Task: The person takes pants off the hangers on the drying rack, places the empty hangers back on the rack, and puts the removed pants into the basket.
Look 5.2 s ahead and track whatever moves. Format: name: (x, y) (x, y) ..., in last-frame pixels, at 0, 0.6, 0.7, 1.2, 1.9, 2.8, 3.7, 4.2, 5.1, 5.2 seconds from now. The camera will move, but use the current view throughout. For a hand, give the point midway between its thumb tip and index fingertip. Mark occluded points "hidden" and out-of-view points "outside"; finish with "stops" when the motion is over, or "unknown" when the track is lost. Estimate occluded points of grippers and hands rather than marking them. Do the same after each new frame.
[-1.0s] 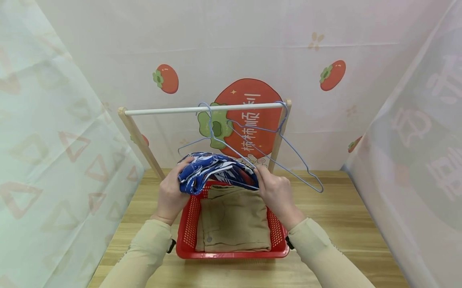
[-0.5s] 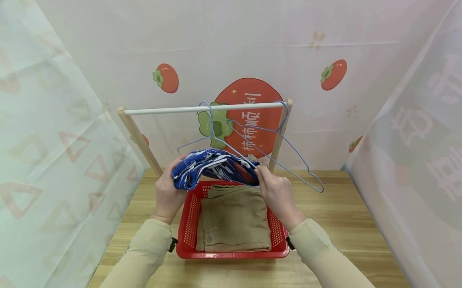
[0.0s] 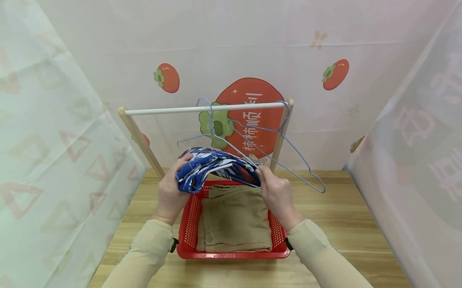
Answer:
blue patterned pants: (214, 166) (213, 169) (214, 170) (219, 171) (205, 164) (190, 161) (199, 167) (213, 170) (227, 173) (226, 171)
blue wire hanger: (218, 138) (218, 135) (217, 136) (220, 142) (230, 141) (255, 136) (272, 138) (265, 135) stops
left hand: (189, 168) (196, 172) (197, 174) (191, 172) (167, 162) (152, 159) (159, 168) (173, 166) (198, 163) (198, 162)
right hand: (254, 172) (256, 171) (256, 173) (261, 177) (269, 179) (289, 177) (308, 172) (263, 182) (264, 164) (264, 163)

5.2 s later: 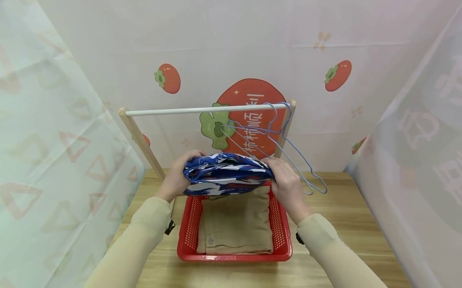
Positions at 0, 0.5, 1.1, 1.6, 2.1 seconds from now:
blue patterned pants: (227, 173) (231, 160) (230, 180) (235, 196) (235, 206)
left hand: (199, 164) (203, 149) (203, 173) (206, 205) (207, 220)
right hand: (265, 165) (267, 159) (260, 186) (260, 216) (259, 235)

